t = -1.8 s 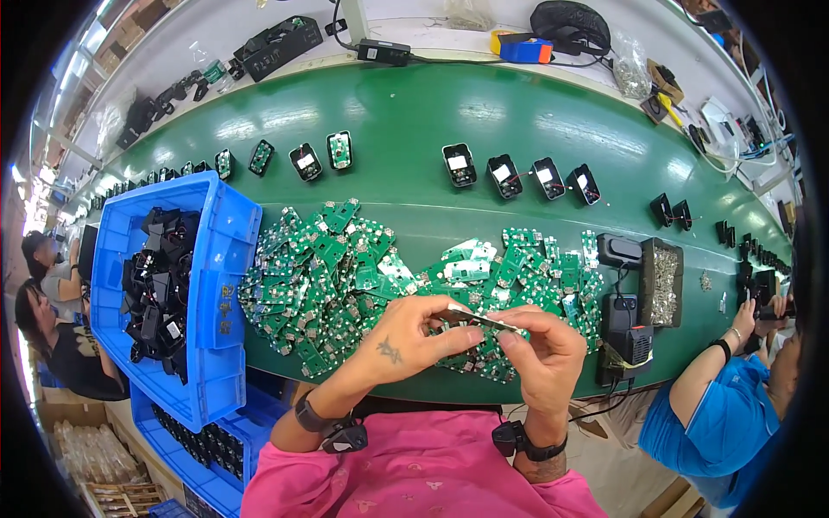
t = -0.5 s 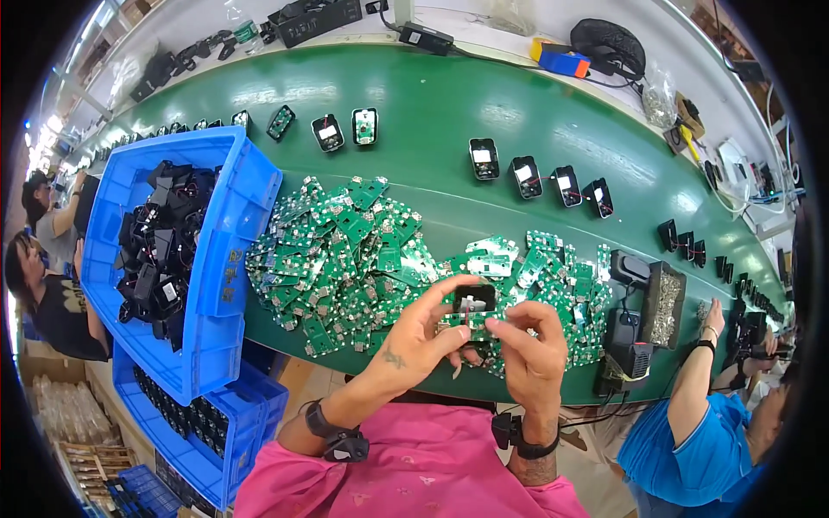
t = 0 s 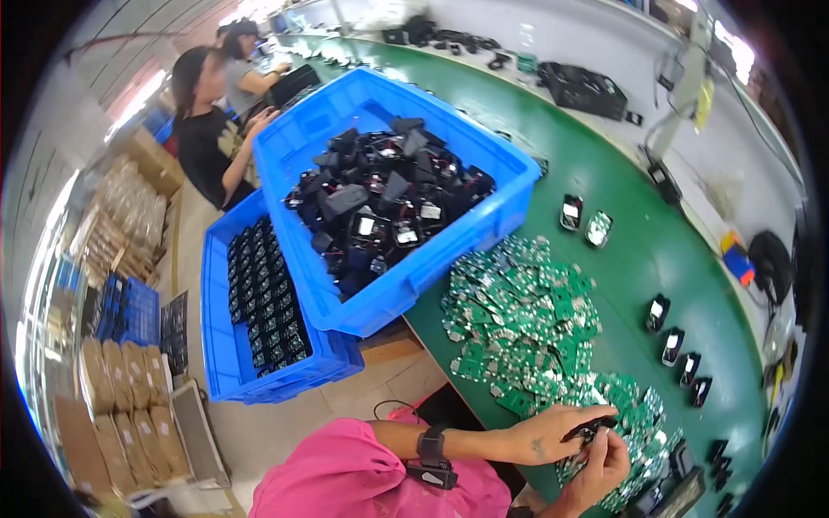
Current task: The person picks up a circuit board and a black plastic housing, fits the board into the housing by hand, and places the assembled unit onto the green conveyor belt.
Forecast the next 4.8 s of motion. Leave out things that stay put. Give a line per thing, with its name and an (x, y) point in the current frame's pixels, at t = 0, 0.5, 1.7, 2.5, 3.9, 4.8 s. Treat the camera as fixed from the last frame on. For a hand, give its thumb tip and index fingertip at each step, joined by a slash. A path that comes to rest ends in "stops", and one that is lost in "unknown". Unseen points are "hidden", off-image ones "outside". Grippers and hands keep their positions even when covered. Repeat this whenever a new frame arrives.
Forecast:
black plastic housing: (589, 429) (581, 398) (575, 405) (575, 400) (575, 401) (584, 356)
green circuit board: (592, 440) (570, 413) (565, 419) (576, 414) (571, 405) (586, 355)
left hand: (582, 442)/(615, 408) (559, 417)/(592, 381) (551, 426)/(588, 393) (564, 424)/(601, 378) (572, 398)/(583, 382) (581, 336)/(589, 327)
right hand: (601, 435)/(596, 432) (569, 431)/(572, 430) (563, 435)/(566, 433) (592, 413)/(596, 412) (576, 410)/(585, 412) (612, 428)/(632, 390)

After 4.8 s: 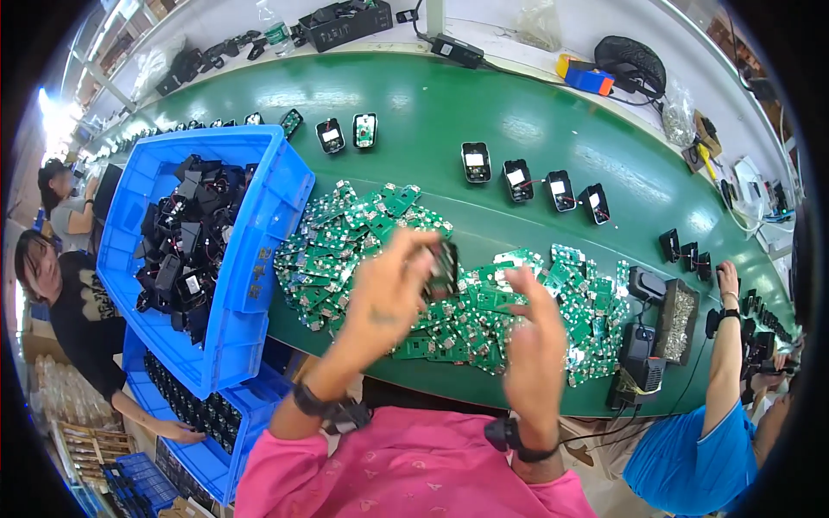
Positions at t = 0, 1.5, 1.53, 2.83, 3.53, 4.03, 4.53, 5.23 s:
black plastic housing: (440, 271) (401, 134) stops
green circuit board: (442, 269) (401, 132) stops
black plastic housing: (475, 162) (476, 287) (469, 300) (483, 356) (485, 334) (489, 329) stops
green circuit board: hidden hidden hidden (482, 365) (488, 352) (487, 347) (491, 350) (490, 357)
left hand: (426, 252)/(433, 236) (474, 287)/(484, 264) (460, 299)/(477, 281) (481, 361)/(492, 332) (476, 360)/(486, 313) (477, 356)/(484, 305) (479, 354)/(480, 301) (486, 366)/(492, 320)
right hand: (519, 331)/(521, 274) (490, 318)/(488, 288) (485, 319)/(481, 292) (503, 377)/(511, 363) (517, 366)/(513, 352) (499, 360)/(497, 354) (496, 366)/(497, 366) (496, 365)/(499, 367)

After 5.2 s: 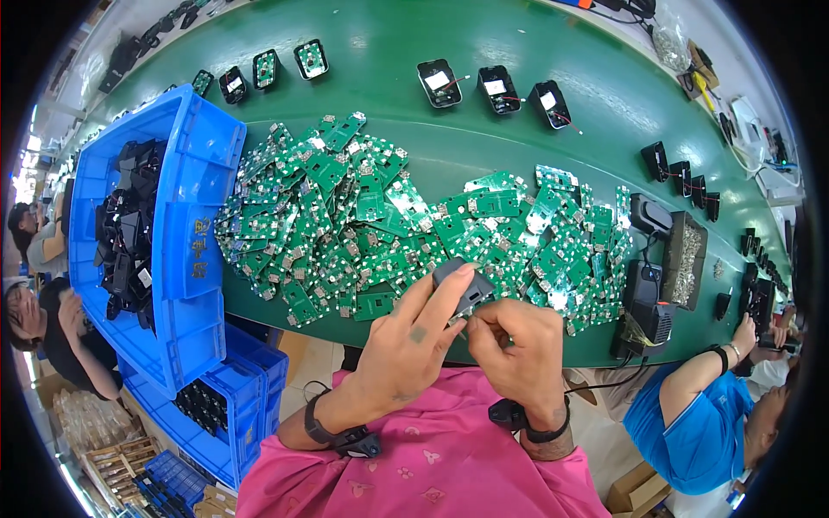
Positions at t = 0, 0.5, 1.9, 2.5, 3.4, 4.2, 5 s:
black plastic housing: (462, 284) (442, 285) (445, 275) (426, 270) (415, 266) (425, 273) (454, 328)
green circuit board: (466, 315) (442, 305) (445, 282) (426, 280) (414, 266) (426, 276) (452, 333)
left hand: (463, 326)/(464, 270) (444, 319)/(435, 257) (431, 296)/(434, 236) (412, 263)/(415, 229) (397, 240)/(417, 237) (407, 253)/(414, 221) (435, 318)/(445, 286)
right hand: (476, 322)/(480, 325) (461, 306)/(467, 300) (457, 290)/(469, 316) (434, 289)/(451, 236) (404, 313)/(451, 220) (422, 314)/(447, 242) (427, 355)/(431, 316)

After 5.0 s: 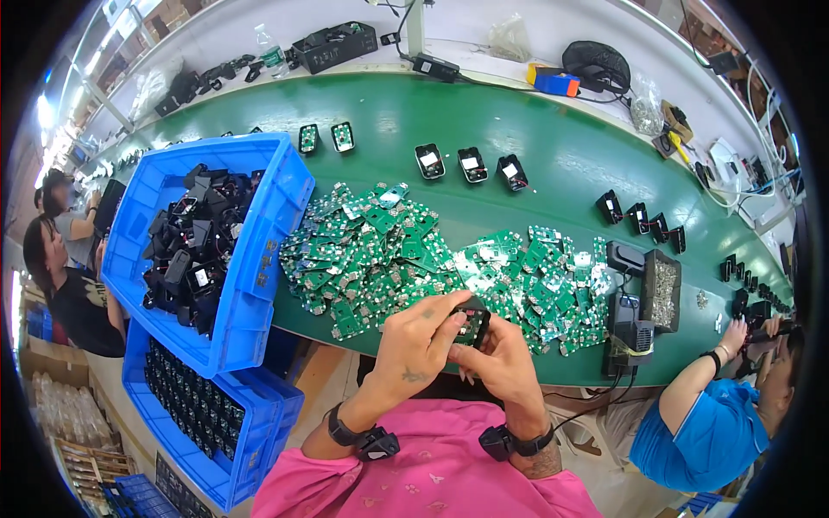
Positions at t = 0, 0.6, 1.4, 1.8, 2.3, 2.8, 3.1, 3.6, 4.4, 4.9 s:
black plastic housing: (470, 324) (456, 337) (378, 131) (357, 131) stops
green circuit board: (469, 328) (456, 337) (378, 130) (357, 130) stops
black plastic housing: (429, 161) (429, 161) (429, 161) (429, 161) (361, 156) (403, 285) (403, 288) (453, 314) (468, 293) (482, 300)
green circuit board: hidden hidden hidden hidden hidden (402, 200) (411, 184) (462, 263) (463, 301) (469, 301)
left hand: (457, 317)/(464, 296) (439, 318)/(435, 321) (387, 165)/(370, 128) (417, 189)/(406, 140) (347, 151)/(364, 134) (376, 267)/(400, 262) (386, 275)/(397, 283) (444, 286)/(450, 303) (466, 311)/(460, 270) (467, 311)/(468, 266)
right hand: (449, 351)/(452, 324) (441, 361)/(466, 299) (452, 319)/(457, 283) (468, 313)/(473, 285) (415, 202)/(417, 186) (406, 212)/(398, 193) (420, 195)/(404, 165) (479, 270)/(483, 260) (486, 317)/(474, 304) (479, 310)/(474, 298)

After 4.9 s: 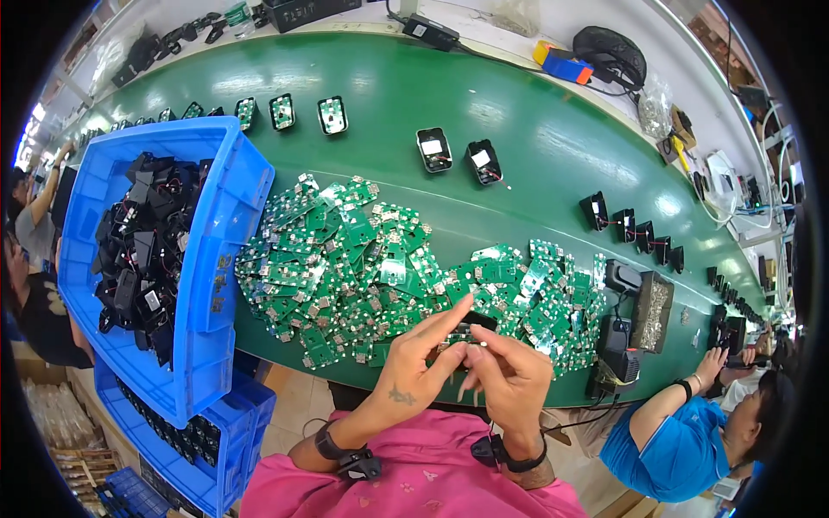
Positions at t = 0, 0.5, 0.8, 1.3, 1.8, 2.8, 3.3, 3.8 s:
black plastic housing: (474, 325) (469, 319) (466, 315) (477, 331) (470, 322) (468, 325) (462, 311) (476, 325)
green circuit board: (464, 338) (467, 341) (468, 335) (473, 357) (472, 342) (471, 363) (461, 341) (476, 337)
left hand: (460, 348)/(465, 297) (456, 340)/(454, 295) (451, 338)/(450, 291) (463, 352)/(475, 317) (454, 346)/(457, 306) (462, 354)/(479, 319) (440, 332)/(461, 292) (452, 341)/(472, 300)
right hand: (475, 349)/(470, 335) (477, 349)/(475, 341) (472, 355)/(474, 357) (472, 368)/(479, 370) (469, 362)/(472, 359) (476, 341)/(478, 357) (487, 338)/(478, 349) (480, 340)/(476, 355)

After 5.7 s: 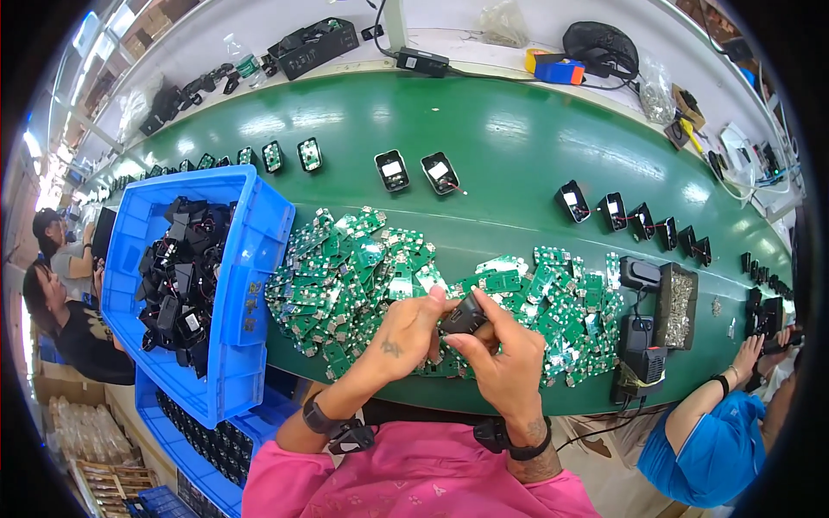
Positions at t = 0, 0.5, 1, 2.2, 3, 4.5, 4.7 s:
black plastic housing: (464, 317) (413, 220) (336, 161) stops
green circuit board: (452, 315) (413, 220) (336, 159) stops
black plastic housing: (391, 171) (391, 171) (391, 171) (464, 341) (472, 321) (483, 346) (474, 342)
green circuit board: hidden hidden hidden (475, 335) (466, 343) (485, 367) (484, 365)
left hand: (441, 290)/(457, 314) (412, 245)/(407, 197) (382, 205)/(376, 143) (476, 356)/(467, 345) (473, 350)/(475, 301) (473, 378)/(499, 339) (471, 369)/(498, 333)
right hand: (450, 341)/(474, 292) (455, 357)/(467, 317) (503, 300)/(505, 270) (499, 349)/(497, 332) (489, 356)/(484, 337) (496, 378)/(498, 375) (492, 370)/(496, 368)

